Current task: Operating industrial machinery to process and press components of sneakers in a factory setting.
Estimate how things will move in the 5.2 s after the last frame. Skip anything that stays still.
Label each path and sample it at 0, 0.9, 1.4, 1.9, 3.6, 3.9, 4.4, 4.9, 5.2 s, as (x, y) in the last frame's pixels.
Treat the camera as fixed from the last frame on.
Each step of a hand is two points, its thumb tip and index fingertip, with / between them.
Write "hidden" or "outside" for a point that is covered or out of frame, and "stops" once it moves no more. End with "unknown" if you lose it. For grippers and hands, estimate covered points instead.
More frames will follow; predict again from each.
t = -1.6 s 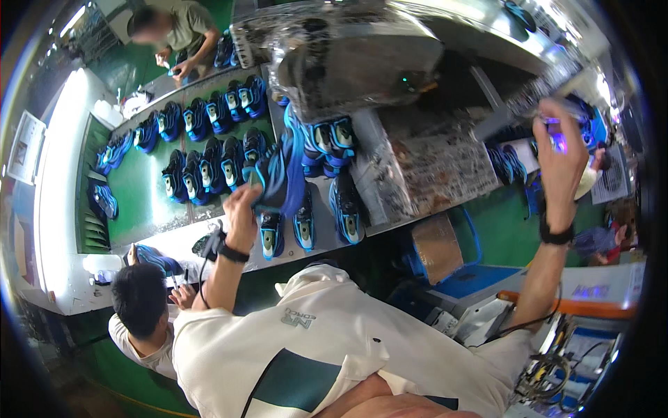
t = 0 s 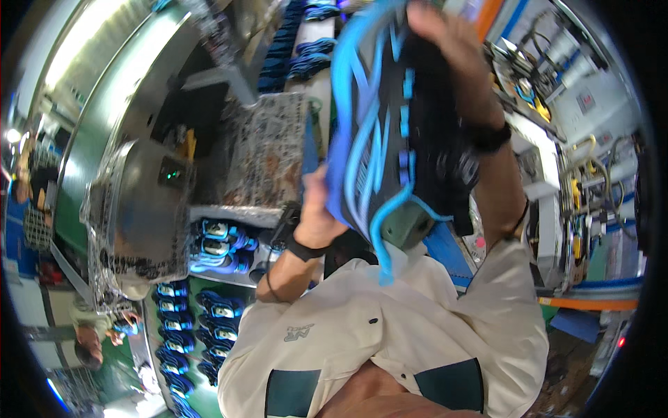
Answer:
black and blue sneaker: (395, 125) (550, 244) (554, 191) (512, 172) hidden hidden hidden hidden (599, 232)
black and blue sneaker: hidden (521, 168) (519, 178) (470, 183) (240, 356) (257, 263) stops
black and blue sneaker: hidden hidden hidden hidden (45, 235) (47, 196) (42, 240) hidden (469, 162)
left hand: (300, 178)/(356, 149) (537, 175)/(528, 167) (525, 165)/(521, 164) (478, 205)/(471, 196) (256, 341)/(252, 350) (249, 356)/(247, 359) (269, 340)/(265, 337) (165, 234)/(47, 282) (445, 199)/(411, 152)
right hand: (422, 45)/(407, 21) (564, 247)/(569, 249) (567, 182)/(571, 185) (532, 166)/(541, 166) (119, 136)/(109, 125) (56, 158)/(52, 131) (43, 204)/(46, 189) unknown

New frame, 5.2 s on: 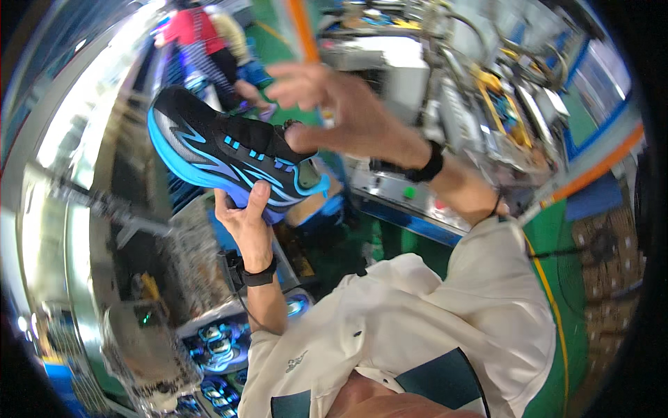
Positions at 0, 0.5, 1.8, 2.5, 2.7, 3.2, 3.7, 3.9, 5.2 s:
black and blue sneaker: (499, 107) hidden (396, 96) (415, 107) (416, 107) (416, 147) (338, 223) (271, 260) (227, 302)
black and blue sneaker: (232, 152) (510, 112) (464, 64) (476, 80) (476, 80) (476, 80) (476, 80) (476, 80) hidden
left hand: (261, 181)/(234, 159) (491, 110)/(481, 107) (362, 134)/(358, 138) (379, 139)/(374, 140) (383, 139)/(374, 140) (390, 194)/(380, 188) (335, 245)/(330, 243) (285, 279)/(283, 280) (203, 285)/(204, 289)
right hand: (289, 144)/(277, 71) (508, 139)/(513, 133) (455, 90)/(461, 80) (436, 132)/(436, 125) (488, 43)/(490, 44) unknown

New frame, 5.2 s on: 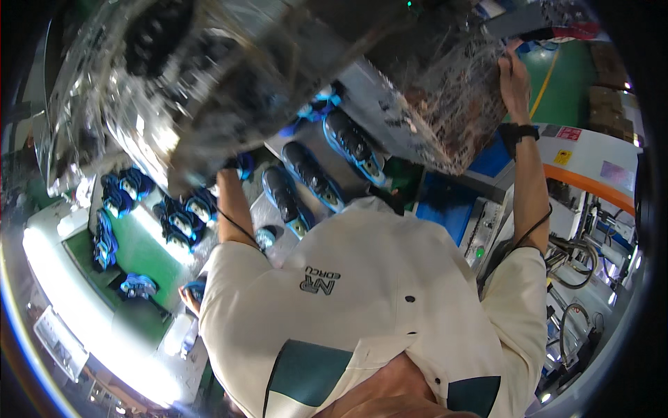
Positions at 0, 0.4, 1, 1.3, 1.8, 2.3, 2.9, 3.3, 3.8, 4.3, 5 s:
black and blue sneaker: (312, 176) (307, 175) (311, 177) (313, 186) (323, 193) stops
black and blue sneaker: (355, 147) (355, 147) (355, 147) (355, 147) (354, 146) (351, 168) stops
black and blue sneaker: (299, 108) (299, 108) (299, 108) (299, 108) (299, 108) (299, 108) (277, 106) (259, 118) (236, 146) (244, 159) (244, 159)
black and blue sneaker: (320, 90) (320, 90) (320, 90) (320, 90) (320, 90) (320, 90) (320, 90) (320, 90) (320, 90) (320, 100) (254, 128)
left hand: (217, 126)/(212, 129) (338, 185)/(304, 180) (330, 187)/(305, 184) (323, 202)/(302, 198) (378, 153)/(349, 147) (349, 150)/(319, 148) (282, 93)/(255, 98) (244, 111)/(235, 110) (235, 141)/(206, 147) (339, 82)/(301, 69) (250, 123)/(247, 116)
right hand: (497, 54)/(504, 44) (492, 57)/(500, 46) (492, 59)/(500, 48) (490, 58)/(498, 45) (487, 53)/(495, 41) (491, 58)/(499, 48) (492, 64)/(502, 53) (496, 64)/(505, 54) (490, 56)/(499, 45) (504, 66)/(512, 57) (501, 65)/(510, 56)

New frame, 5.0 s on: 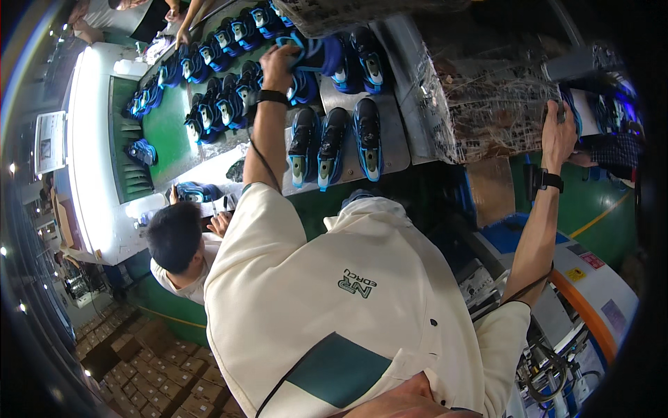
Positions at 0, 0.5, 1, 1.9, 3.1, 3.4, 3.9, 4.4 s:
black and blue sneaker: hidden hidden hidden hidden hidden (477, 365) (479, 366) (495, 289)
black and blue sneaker: hidden hidden hidden hidden (453, 376) (412, 402) (462, 374) (471, 361)
black and blue sneaker: (311, 54) (304, 71) (292, 39) (272, 75) stops
left hand: (312, 53)/(313, 46) (303, 74)/(283, 63) (326, 66)/(305, 53) (349, 86)/(354, 83) (464, 385)/(472, 374) (469, 366)/(479, 357) (486, 354)/(486, 353) (481, 283)/(489, 280)
right hand: (555, 112)/(568, 115) (541, 94)/(554, 92) unknown

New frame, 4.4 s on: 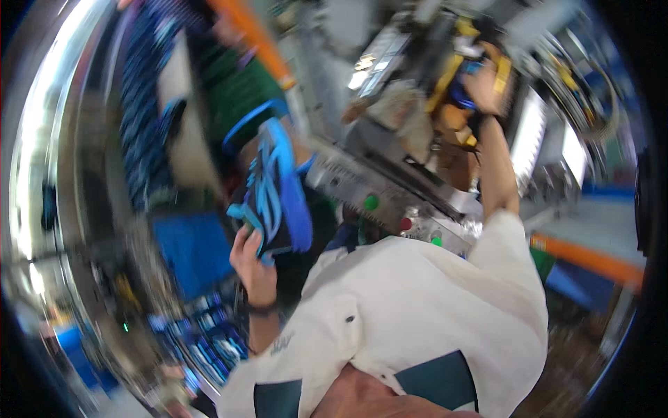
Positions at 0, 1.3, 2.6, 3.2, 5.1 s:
black and blue sneaker: (276, 190) (208, 349) (226, 335) (214, 338) hidden
black and blue sneaker: (470, 82) hidden hidden hidden (453, 102)
left hand: (257, 240)/(252, 228) (213, 350)/(216, 345) (238, 344)/(240, 340) (220, 339)/(226, 341) (164, 349)/(163, 328)
right hand: (465, 74)/(483, 66) (151, 205)/(146, 195) (130, 222)/(130, 206) (130, 221)/(130, 205) (48, 294)/(45, 288)

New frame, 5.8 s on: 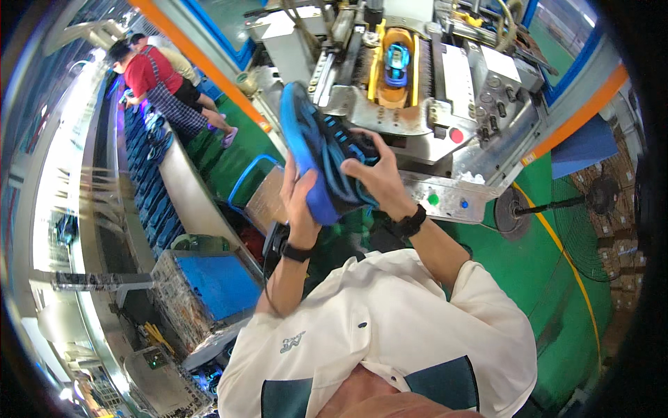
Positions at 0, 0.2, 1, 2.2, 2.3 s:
black and blue sneaker: (396, 65) (396, 65) (383, 68) (318, 297) (306, 338)
black and blue sneaker: (326, 155) (399, 108) (434, 46) (401, 58) (401, 58)
left hand: (308, 175)/(300, 146) (369, 123)/(356, 103) (367, 73)/(368, 75) (329, 314)/(327, 314) (320, 355)/(320, 352)
right hand: (344, 164)/(349, 132) (402, 129)/(410, 109) (437, 35)/(452, 33) (358, 157)/(352, 154) (331, 143)/(326, 139)

